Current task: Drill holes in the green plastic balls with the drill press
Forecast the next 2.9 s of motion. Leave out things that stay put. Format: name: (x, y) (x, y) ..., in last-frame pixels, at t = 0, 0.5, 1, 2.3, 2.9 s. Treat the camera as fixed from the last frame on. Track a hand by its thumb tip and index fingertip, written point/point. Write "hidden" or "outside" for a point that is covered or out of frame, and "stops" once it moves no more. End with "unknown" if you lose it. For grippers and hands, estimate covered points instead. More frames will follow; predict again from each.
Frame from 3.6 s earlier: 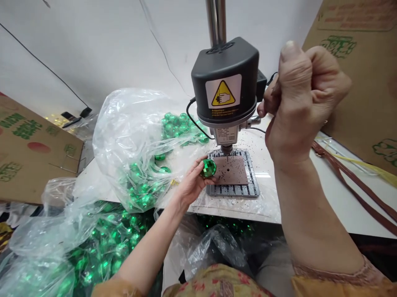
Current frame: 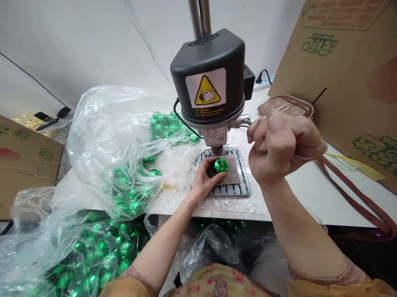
shiny green plastic ball: (156, 173) (156, 173) (156, 173) (159, 162) (210, 162)
left hand: (226, 172)/(218, 159) (226, 173)/(218, 159) (226, 171)/(217, 159) (165, 166)/(166, 157) (208, 161)/(203, 155)
right hand: (271, 117)/(278, 150) (259, 136)/(274, 161) (272, 100)/(277, 142) (280, 68)/(275, 116) (277, 72)/(282, 122)

